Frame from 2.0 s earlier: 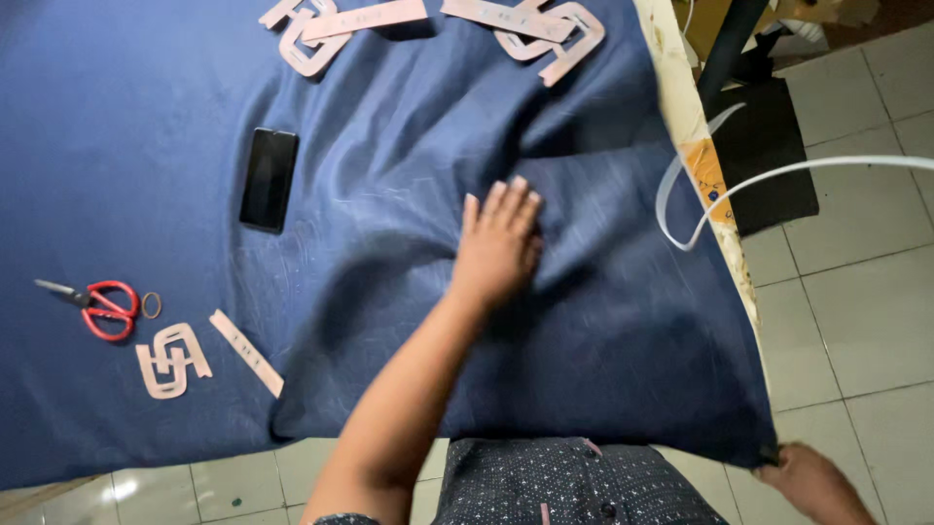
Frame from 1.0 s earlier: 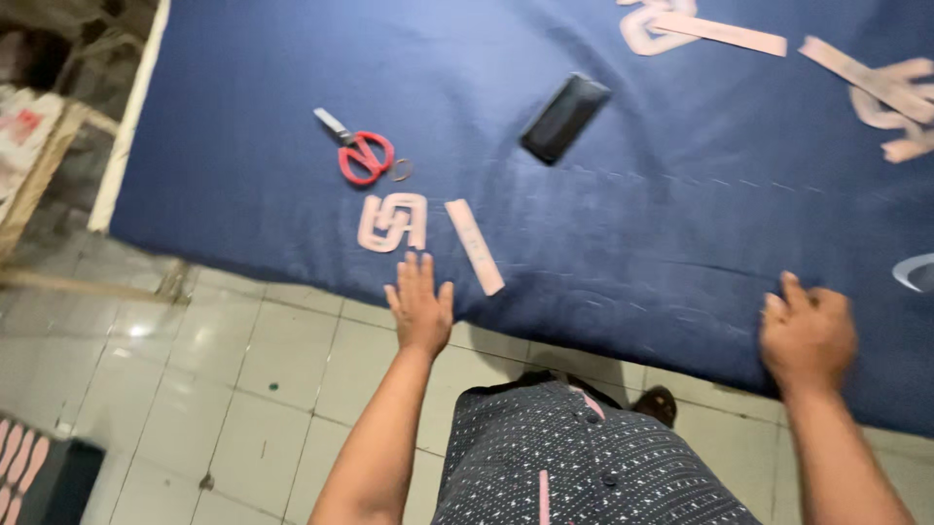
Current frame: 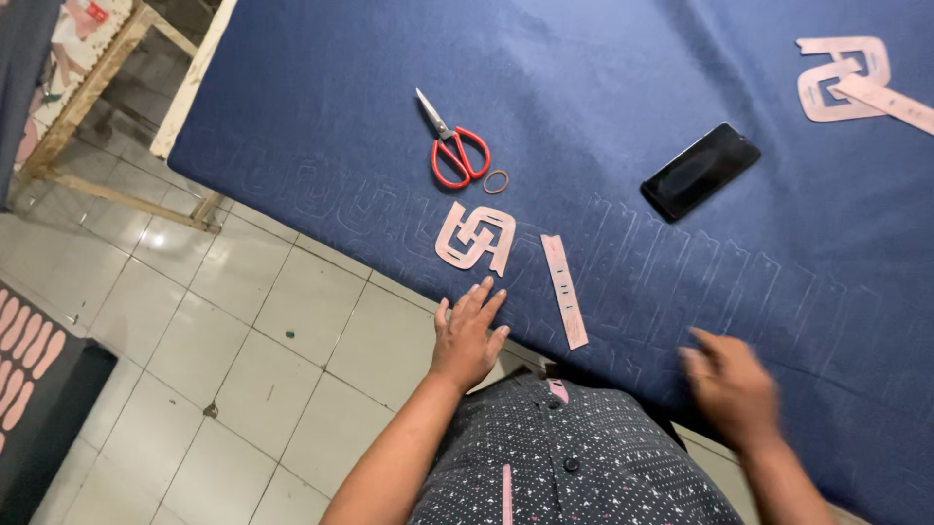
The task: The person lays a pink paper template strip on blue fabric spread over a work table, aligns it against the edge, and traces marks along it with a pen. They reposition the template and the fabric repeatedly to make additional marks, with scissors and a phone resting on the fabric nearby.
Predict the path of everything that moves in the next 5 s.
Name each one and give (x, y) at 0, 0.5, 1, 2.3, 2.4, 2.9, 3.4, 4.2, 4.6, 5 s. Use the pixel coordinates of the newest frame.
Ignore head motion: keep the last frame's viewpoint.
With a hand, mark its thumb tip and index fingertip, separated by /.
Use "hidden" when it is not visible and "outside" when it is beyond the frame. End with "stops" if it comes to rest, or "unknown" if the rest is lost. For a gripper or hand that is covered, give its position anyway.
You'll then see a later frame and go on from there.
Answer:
pink paper template strip with slots: (563, 292) (556, 254) (579, 253) (169, 4) outside outside outside outside outside outside
thin gold pen: hidden hidden (679, 335) (455, 200) (426, 180) (348, 148) (323, 147) (319, 147) (347, 166) (346, 172)
left hand: (504, 331)/(500, 293) (418, 327)/(420, 304) (390, 269)/(395, 249) (302, 151)/(311, 122) (304, 144)/(313, 117) (303, 141)/(315, 118) (300, 141)/(314, 120) (301, 142)/(318, 121) (305, 156)/(319, 127) (311, 158)/(325, 128)
right hand: (688, 355)/(699, 335) (621, 323)/(649, 298) (666, 334)/(687, 318) (439, 199)/(458, 190) (410, 182)/(429, 174) (337, 164)/(349, 138) (314, 165)/(323, 131) (312, 161)/(320, 128) (340, 169)/(350, 155) (338, 176)/(347, 162)

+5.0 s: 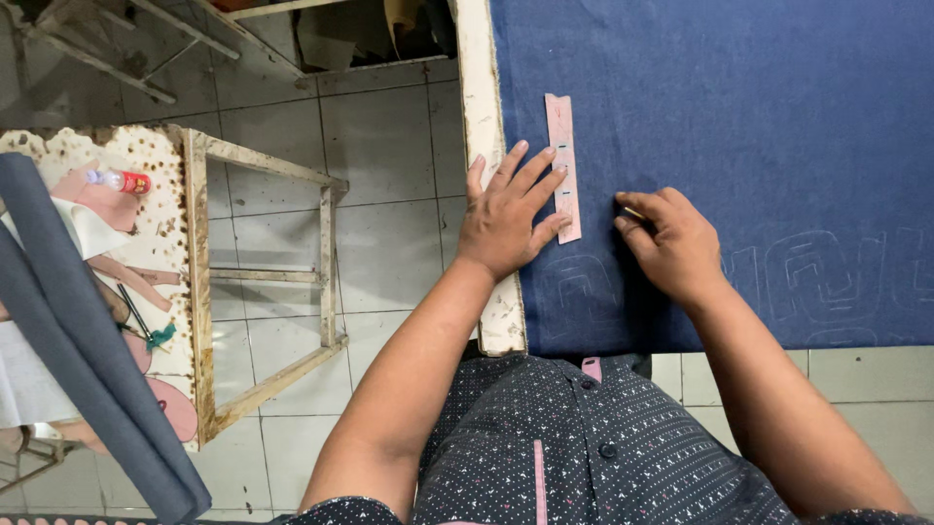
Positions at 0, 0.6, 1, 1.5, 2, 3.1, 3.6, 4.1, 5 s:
thin gold pen: (632, 213) (590, 206) (592, 202) (594, 201) (590, 200) (570, 204) (574, 205) (576, 206) (586, 153)
left hand: (568, 219)/(564, 172) (557, 215)/(560, 174) (560, 217)/(560, 168) (562, 217)/(564, 168) (561, 218)/(563, 170) (542, 220)/(543, 173) (546, 226)/(549, 171) (549, 230)/(548, 176) (551, 202)/(547, 177)
right hand: (622, 223)/(621, 200) (584, 228)/(578, 184) (587, 227)/(579, 180) (589, 227)/(580, 179) (588, 227)/(579, 178) (570, 231)/(558, 182) (570, 232)/(561, 183) (572, 232)/(562, 183) (579, 168)/(573, 149)

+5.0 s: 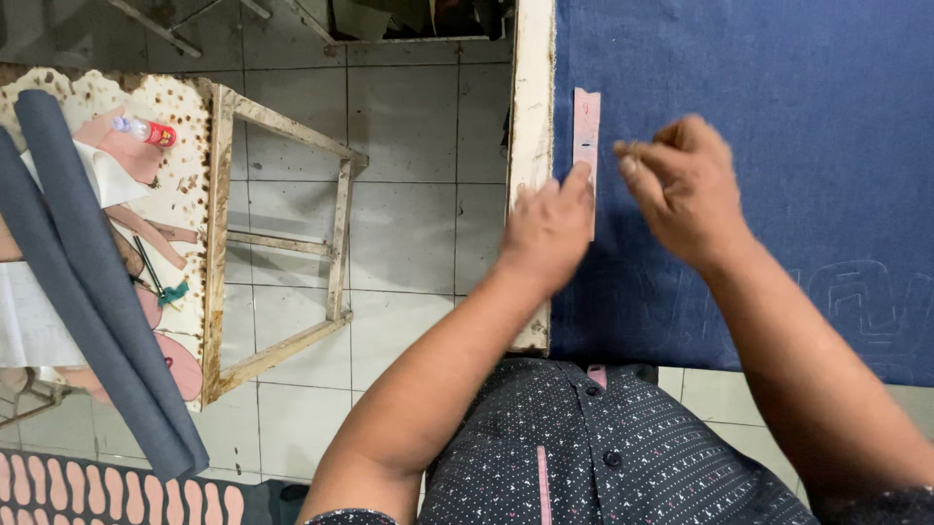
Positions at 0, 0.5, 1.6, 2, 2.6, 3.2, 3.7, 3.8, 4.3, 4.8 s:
thin gold pen: (630, 152) (585, 153) (614, 136) (611, 245) (587, 221) (605, 191) (602, 174) (601, 176) (605, 144) (640, 183)
left hand: (583, 199)/(581, 173) (589, 229)/(578, 192) (571, 200)/(583, 170) (572, 190)/(587, 158) (573, 165)/(586, 162) (574, 206)/(581, 159) (571, 205)/(569, 166) (569, 204)/(568, 166) (566, 204)/(568, 164) (571, 209)/(580, 147)
right hand: (621, 167)/(617, 146) (572, 168)/(576, 161) (613, 136)/(616, 133) (617, 255)/(614, 245) (585, 230)/(583, 224) (610, 192)/(615, 185) (604, 178)/(605, 170) (600, 178)/(600, 170) (608, 145)/(612, 138) (639, 189)/(630, 173)

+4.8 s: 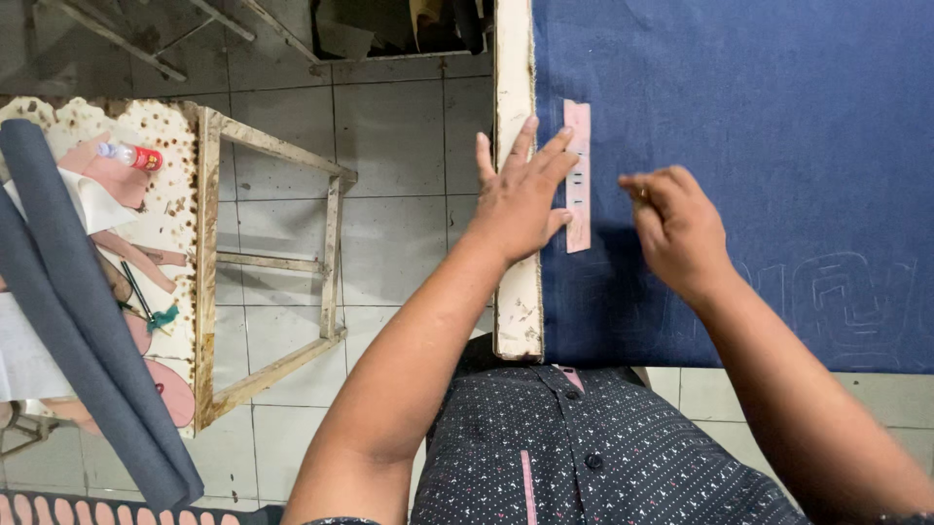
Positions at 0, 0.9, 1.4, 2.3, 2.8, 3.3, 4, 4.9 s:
pink paper template strip with slots: (578, 175) (599, 172) (601, 173) (599, 177) (601, 174) (600, 167) (602, 173) (601, 177)
thin gold pen: (639, 191) hidden hidden hidden (602, 158) (603, 91) (630, 121) (611, 258)
left hand: (571, 219)/(577, 158) (584, 218)/(594, 155) (590, 221)/(597, 159) (593, 237)/(599, 167) (608, 224)/(598, 169) (606, 213)/(608, 199) (592, 213)/(598, 170) (592, 225)/(599, 174)
right hand: (638, 197)/(629, 182) (609, 249)/(613, 201) (611, 251)/(612, 202) (618, 246)/(617, 207) (602, 163)/(604, 158) (601, 91)/(605, 91) (634, 125)/(634, 125) (619, 272)/(616, 263)

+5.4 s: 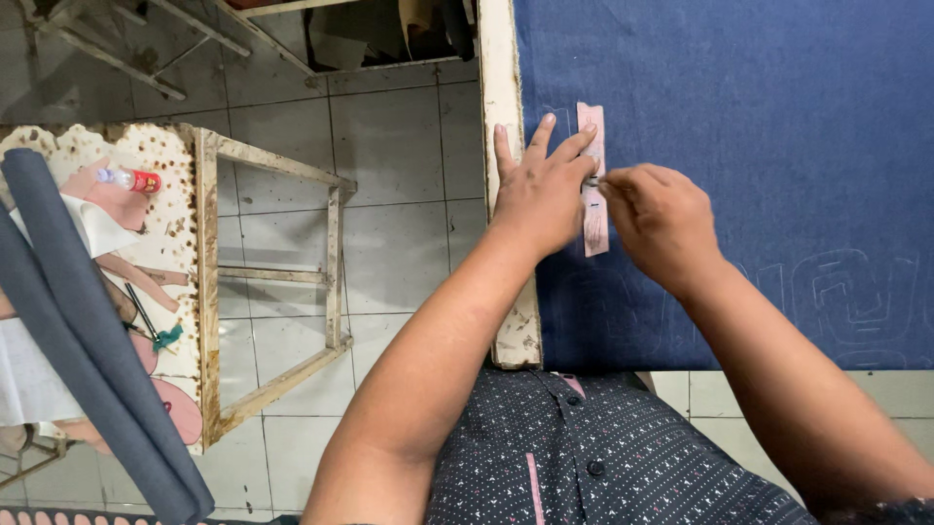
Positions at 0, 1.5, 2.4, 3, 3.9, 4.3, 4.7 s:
pink paper template strip with slots: (593, 179) (594, 180) (624, 176) stops
thin gold pen: (601, 182) (619, 158) hidden hidden (666, 159) (623, 168) (623, 93)
left hand: (570, 197)/(591, 172) (585, 215)/(583, 178) (613, 224)/(618, 157) (617, 228)/(618, 160) (621, 241)/(623, 187) stops
right hand: (605, 190)/(610, 186) (627, 156)/(631, 151) (635, 254)/(641, 205) (636, 256)/(640, 207) (667, 173)/(666, 155) (626, 160)/(631, 156) (628, 88)/(629, 87)

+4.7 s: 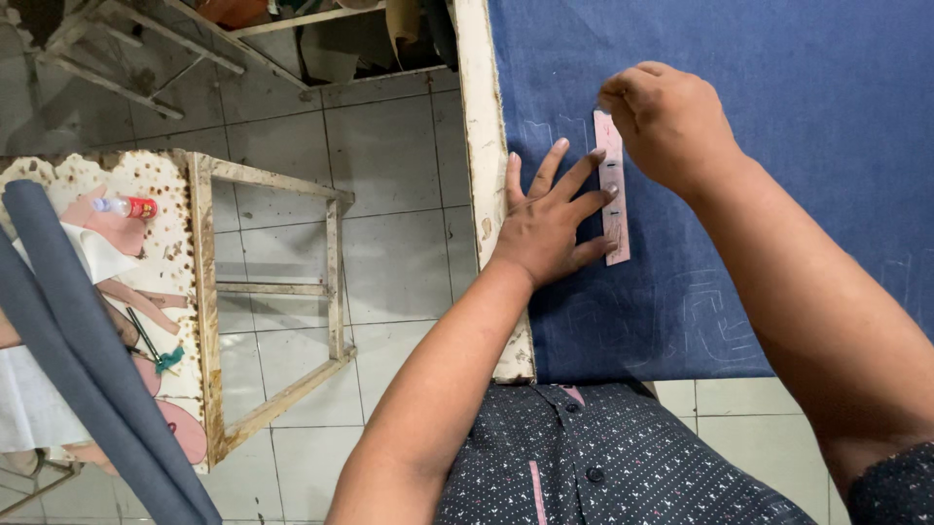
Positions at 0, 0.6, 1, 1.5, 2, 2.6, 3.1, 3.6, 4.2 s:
thin gold pen: (603, 102) (635, 154) (645, 264) (628, 258) (620, 182) (639, 204) (632, 190) (636, 165) hidden
left hand: (611, 248)/(609, 201) (609, 249)/(613, 195) (614, 247)/(614, 191) (599, 228)/(614, 196) (617, 252)/(612, 161) (609, 250)/(605, 203) (611, 251)/(604, 204) (608, 249)/(603, 202) (612, 229)/(608, 170)
right hand: (607, 97)/(609, 95) (643, 159)/(642, 153) (657, 277)/(657, 269) (633, 265)/(631, 259) (629, 185)/(633, 178) (650, 210)/(654, 201) (642, 193)/(644, 187) (644, 163)/(643, 158) (669, 237)/(666, 199)

